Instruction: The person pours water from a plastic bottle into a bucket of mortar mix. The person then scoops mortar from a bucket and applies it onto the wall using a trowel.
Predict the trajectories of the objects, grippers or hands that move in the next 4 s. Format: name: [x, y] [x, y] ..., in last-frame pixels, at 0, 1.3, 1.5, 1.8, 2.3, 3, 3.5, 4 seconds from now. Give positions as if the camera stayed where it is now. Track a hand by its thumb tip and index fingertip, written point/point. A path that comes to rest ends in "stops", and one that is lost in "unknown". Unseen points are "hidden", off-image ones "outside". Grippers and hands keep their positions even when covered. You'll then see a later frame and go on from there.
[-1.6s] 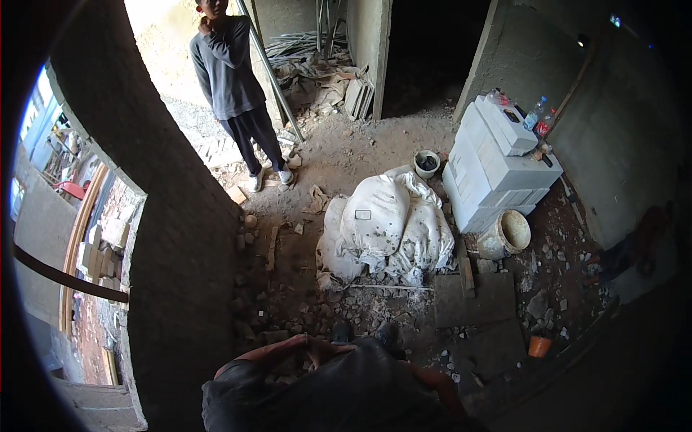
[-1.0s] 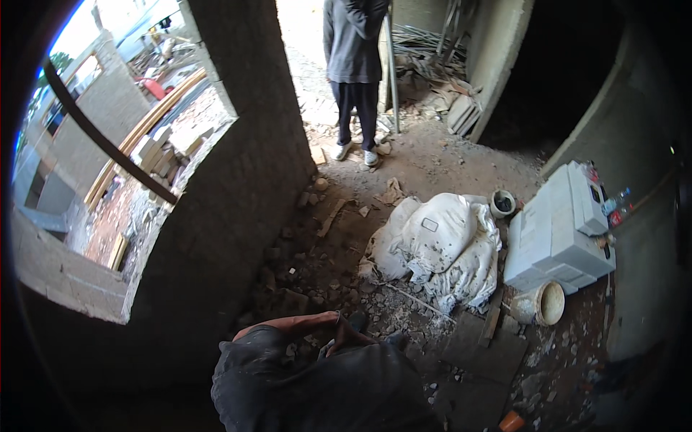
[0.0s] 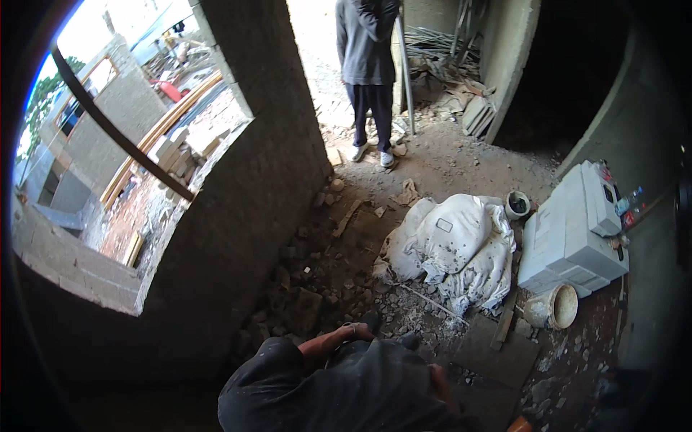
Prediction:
left hand: [373, 339]/[368, 335] [355, 319]/[356, 316] [358, 312]/[360, 308] [367, 309]/[368, 306] [377, 310]/[379, 307] [380, 314]/[382, 312] [370, 324]/[372, 322] [374, 324]/[375, 319]
right hand: [424, 364]/[425, 363] [414, 372]/[415, 373] [418, 371]/[413, 376] [419, 354]/[416, 355] [410, 384]/[410, 388] [412, 374]/[411, 380] [412, 382]/[412, 383] [415, 379]/[417, 380]

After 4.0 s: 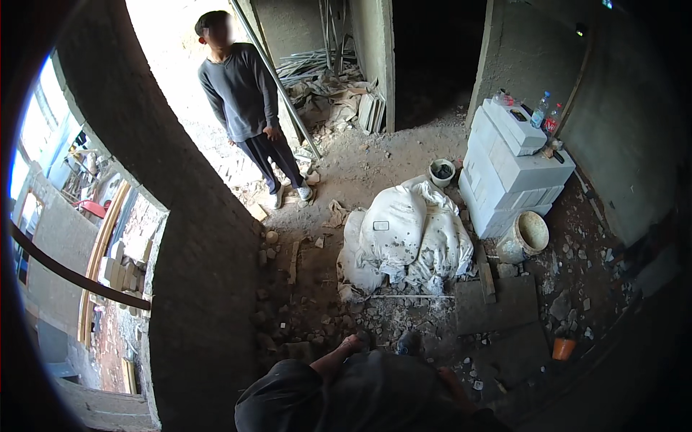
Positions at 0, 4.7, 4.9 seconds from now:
right hand: [430, 369]/[433, 369] [416, 369]/[418, 376] [418, 372]/[421, 377]

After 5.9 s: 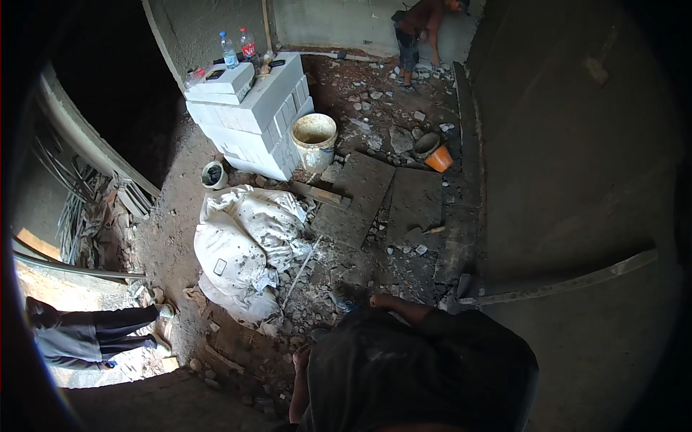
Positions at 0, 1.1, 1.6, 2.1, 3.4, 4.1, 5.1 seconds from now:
right hand: [367, 308]/[372, 305] [367, 308]/[371, 305] [366, 307]/[369, 305] [366, 310]/[371, 307] [369, 286]/[369, 282] [302, 309]/[305, 307] [330, 369]/[323, 366]

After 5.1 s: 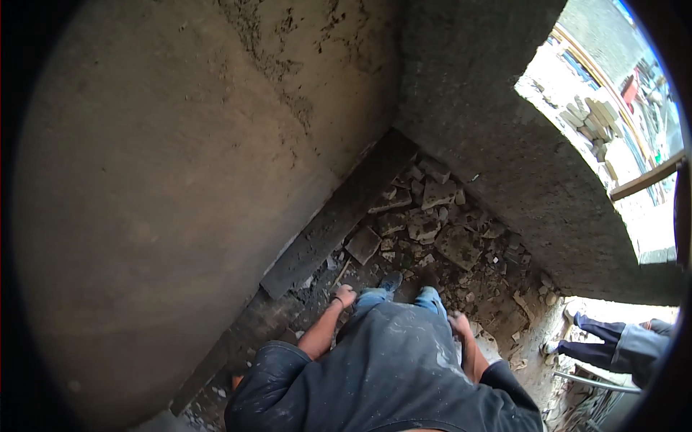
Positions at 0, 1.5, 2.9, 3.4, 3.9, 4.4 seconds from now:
left hand: [355, 292]/[352, 293] [378, 327]/[372, 323] [387, 386]/[382, 388] [330, 431]/[320, 428] outside [258, 397]/[258, 402]
right hand: [444, 314]/[448, 314] [465, 283]/[465, 280] [389, 292]/[390, 287] [341, 318]/[344, 316] [261, 375]/[263, 371] [283, 356]/[285, 351]

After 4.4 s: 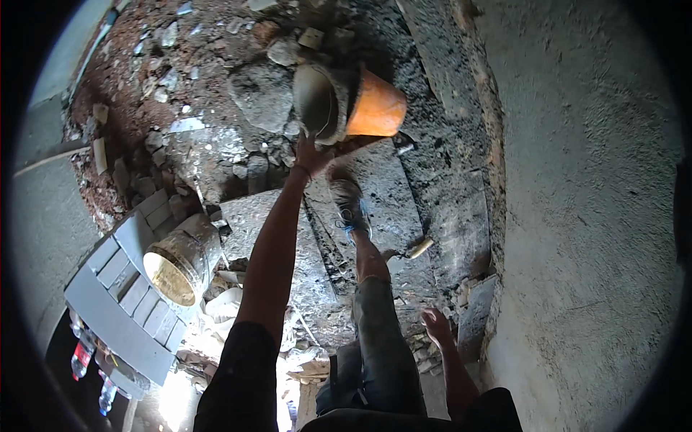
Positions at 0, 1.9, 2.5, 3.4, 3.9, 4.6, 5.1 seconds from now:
grey mortar bucket with wire handle: [322, 103] [248, 334] [211, 343] [253, 382] [303, 399] [400, 396] [449, 348]
left hand: [330, 149]/[310, 127] [257, 363]/[260, 356] [214, 353]/[217, 346] [253, 390]/[252, 382] [299, 404]/[298, 398] [392, 407]/[387, 404] [444, 378]/[444, 362]
right hand: [419, 312]/[422, 308] [182, 227]/[183, 225] [181, 319]/[183, 317] [161, 269]/[158, 264] [252, 360]/[250, 353] [317, 379]/[313, 372] [373, 360]/[378, 354]

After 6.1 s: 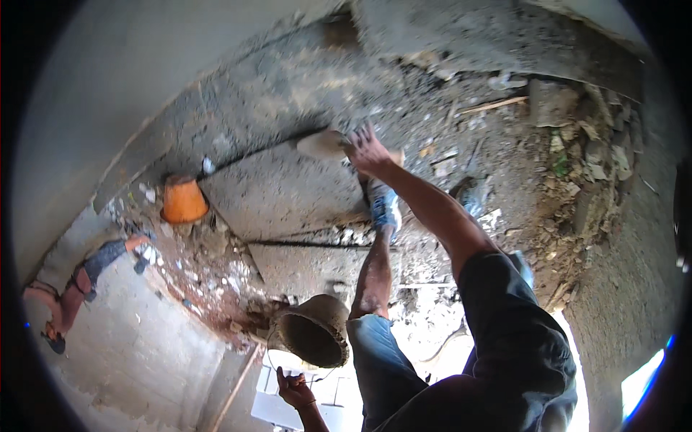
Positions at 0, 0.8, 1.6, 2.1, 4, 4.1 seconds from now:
grey mortar bucket with wire handle: [314, 332] [436, 205] [560, 124] [602, 111] [630, 80] [630, 81]
trowel with wooden handle: [337, 147] [533, 65] [623, 83] [586, 63] [650, 116] [646, 109]
left hand: [281, 374]/[277, 364] [370, 286]/[347, 260] [609, 157]/[576, 145] [639, 124]/[619, 122] [635, 75]/[622, 69] [635, 75]/[622, 69]
right hand: [351, 150]/[347, 140] [547, 103]/[542, 99] [624, 88]/[621, 86] [595, 79]/[586, 78] [653, 122]/[646, 123] [651, 122]/[645, 123]

